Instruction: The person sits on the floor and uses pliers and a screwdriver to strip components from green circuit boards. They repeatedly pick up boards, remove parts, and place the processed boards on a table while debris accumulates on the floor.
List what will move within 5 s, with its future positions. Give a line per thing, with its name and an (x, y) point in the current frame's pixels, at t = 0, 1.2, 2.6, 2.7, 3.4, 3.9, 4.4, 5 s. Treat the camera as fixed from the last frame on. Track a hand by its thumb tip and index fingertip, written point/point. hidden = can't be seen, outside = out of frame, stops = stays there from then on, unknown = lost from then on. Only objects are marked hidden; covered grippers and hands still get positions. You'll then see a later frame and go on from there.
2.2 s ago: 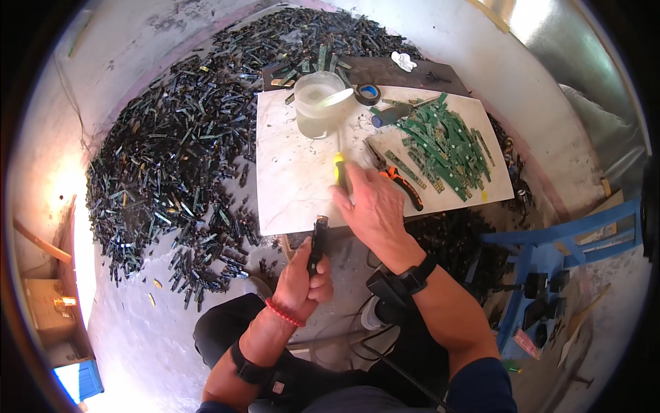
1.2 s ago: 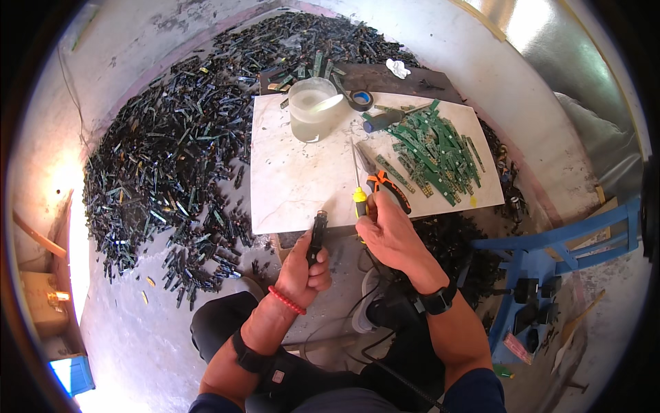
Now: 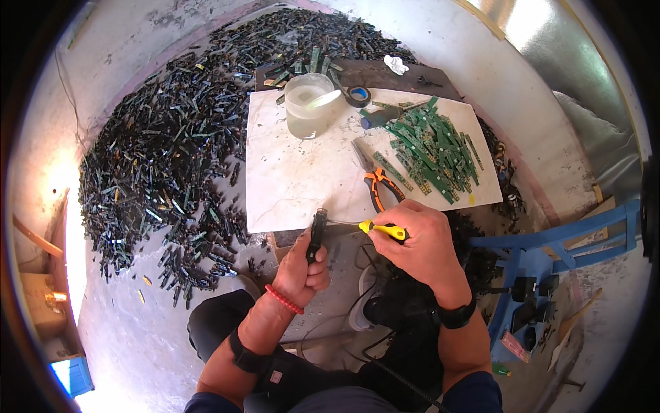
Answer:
black plastic strip with circuit board: (317, 235) (318, 234) (307, 225) (304, 224) (316, 230) (317, 231) (317, 229) hidden
yellow and black screwdriver: (367, 227) (352, 233) (362, 216) (357, 219) (370, 227) (353, 237) (353, 219) (356, 201)
left hand: (307, 230)/(316, 257) (306, 226)/(320, 258) (295, 219)/(307, 250) (293, 219)/(304, 249) (308, 226)/(312, 256) (306, 224)/(313, 255) (305, 221)/(315, 252) unknown
right hand: (381, 231)/(385, 225) (360, 240)/(367, 233) (379, 210)/(376, 216) (376, 213)/(372, 219) (383, 232)/(382, 224) (367, 249)/(360, 242) (363, 222)/(364, 214) (360, 193)/(367, 194)

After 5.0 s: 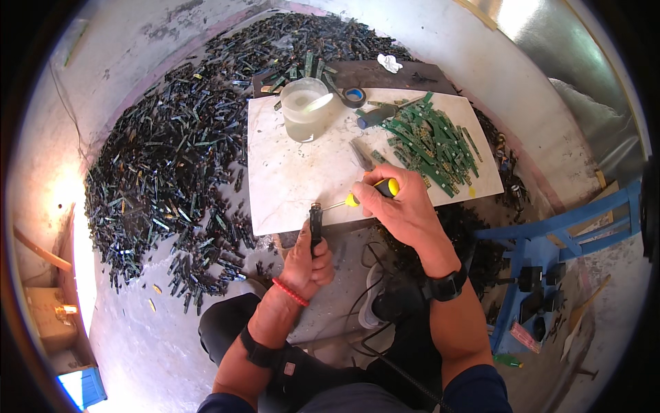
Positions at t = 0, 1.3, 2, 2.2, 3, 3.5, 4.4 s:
yellow and black screwdriver: (354, 199) (354, 223) (358, 218) (363, 200) (380, 202) (366, 215) (375, 206)
right hand: (357, 192)/(364, 192) (356, 225)/(358, 222) (359, 217)/(369, 215) (369, 188)/(375, 190) (390, 186)/(393, 194) (366, 197)/(388, 212) (389, 185)/(398, 203)

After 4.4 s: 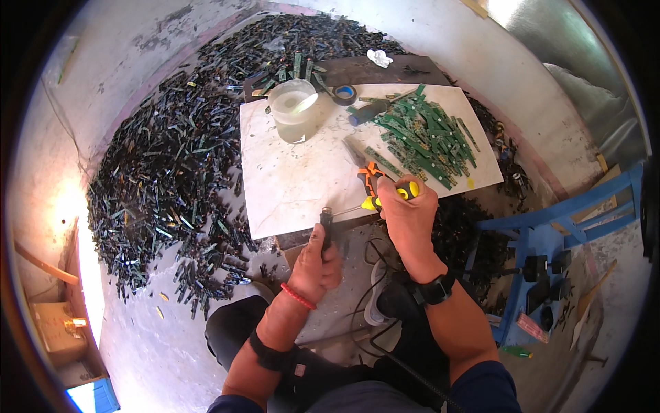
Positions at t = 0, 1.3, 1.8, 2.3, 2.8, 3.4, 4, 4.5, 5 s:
yellow and black screwdriver: (371, 203) (334, 171) (327, 170) (340, 158) (359, 211) (349, 217) (330, 213) (327, 183) (333, 206)
right hand: (384, 182)/(394, 199) (343, 182)/(343, 170) (349, 186)/(350, 179) (354, 167)/(361, 162) (370, 204)/(379, 204) (359, 211)/(367, 209) (329, 211)/(341, 209) (328, 161)/(336, 158) (331, 201)/(343, 198)

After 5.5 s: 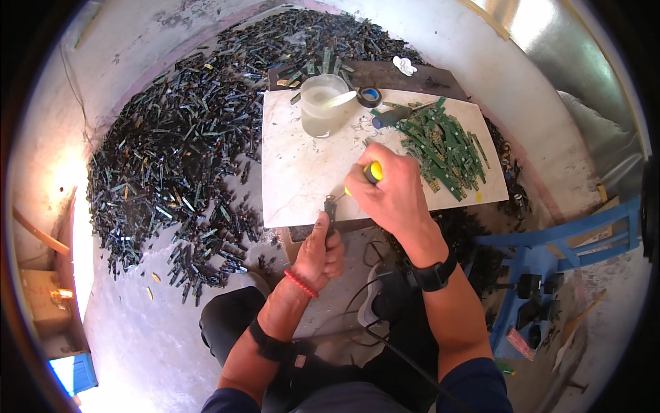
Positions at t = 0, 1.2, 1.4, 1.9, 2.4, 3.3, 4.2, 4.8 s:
yellow and black screwdriver: (353, 187) (376, 216) (376, 219) (371, 229) (364, 247) (354, 235) (357, 163) (352, 162)
left hand: (319, 212)/(328, 245) (321, 214)/(331, 245) (321, 214)/(332, 246) (322, 214)/(332, 245) (323, 213)/(334, 245) (317, 208)/(336, 234) (319, 214)/(330, 246) (319, 215)/(328, 247)
right hand: (358, 171)/(366, 171) (382, 215)/(392, 215) (385, 220)/(395, 225) (378, 233)/(390, 234) (369, 268)/(379, 261) (362, 241)/(368, 252) (364, 180)/(370, 179) (391, 196)/(404, 180)

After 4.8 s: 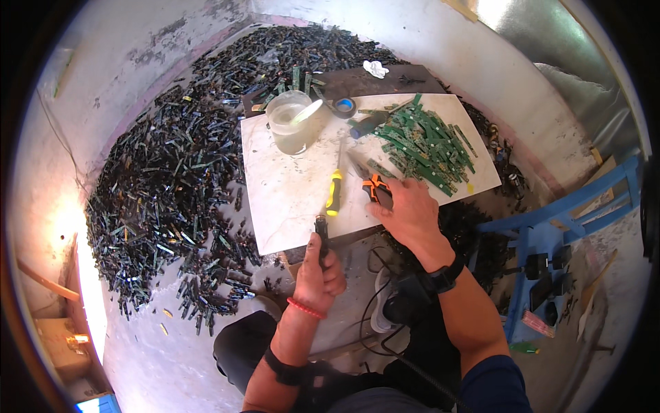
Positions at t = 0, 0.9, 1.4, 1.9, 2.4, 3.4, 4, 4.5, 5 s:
orange and black pliers: (373, 183) (365, 253) (356, 267) (348, 262) (349, 259) (348, 264) (352, 261) (355, 267) (350, 262)
left hand: (311, 234)/(325, 264) (316, 235)/(330, 266) (315, 236)/(327, 265) (322, 237)/(340, 255) (325, 243)/(349, 260) (314, 241)/(343, 257) (317, 239)/(332, 268) (317, 238)/(331, 269) (319, 238)/(353, 261)
right hand: (380, 203)/(391, 185) (382, 279)/(360, 276) (377, 294)/(350, 295) (359, 289)/(337, 292) (360, 278)/(342, 284) (359, 278)/(343, 288) (361, 282)/(353, 285) (367, 284)/(356, 298) (360, 278)/(343, 297)

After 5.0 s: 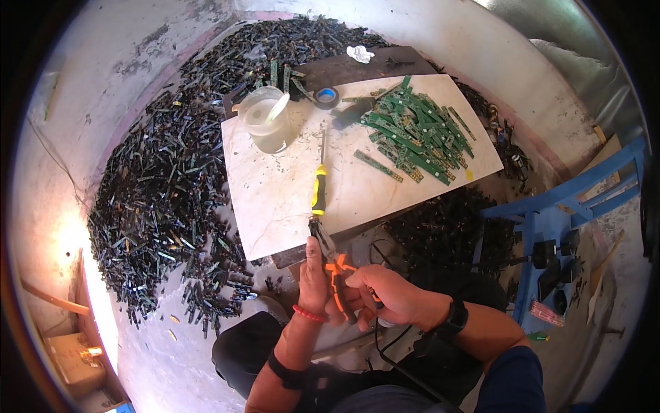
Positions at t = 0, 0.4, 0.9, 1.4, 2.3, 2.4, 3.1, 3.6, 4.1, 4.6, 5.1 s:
black plastic strip with circuit board: (313, 231) (314, 231) (310, 232) (307, 233) (311, 293) (312, 311) (337, 343) (337, 351) (344, 353) (348, 351) (350, 354)
orange and black pliers: (336, 266) (337, 265) (335, 266) (334, 266) (342, 337) (345, 349) (391, 352) (374, 391) (375, 389) stops
left hand: (307, 239)/(346, 261) (309, 241)/(343, 261) (332, 266)/(333, 253) (326, 258)/(328, 246) (312, 308)/(334, 323) (313, 324)/(338, 336) (327, 341)/(338, 368) (329, 355)/(338, 375) (341, 362)/(352, 376) (347, 362)/(362, 370) (350, 365)/(364, 374)
right hand: (351, 281)/(334, 301) (351, 278)/(337, 299) (344, 277)/(324, 291) (346, 271)/(335, 286) (348, 344)/(337, 356) (351, 358)/(343, 367) (397, 367)/(388, 365) (384, 400)/(365, 403) (386, 396)/(362, 401) (386, 393)/(366, 403) (387, 390)/(367, 401)

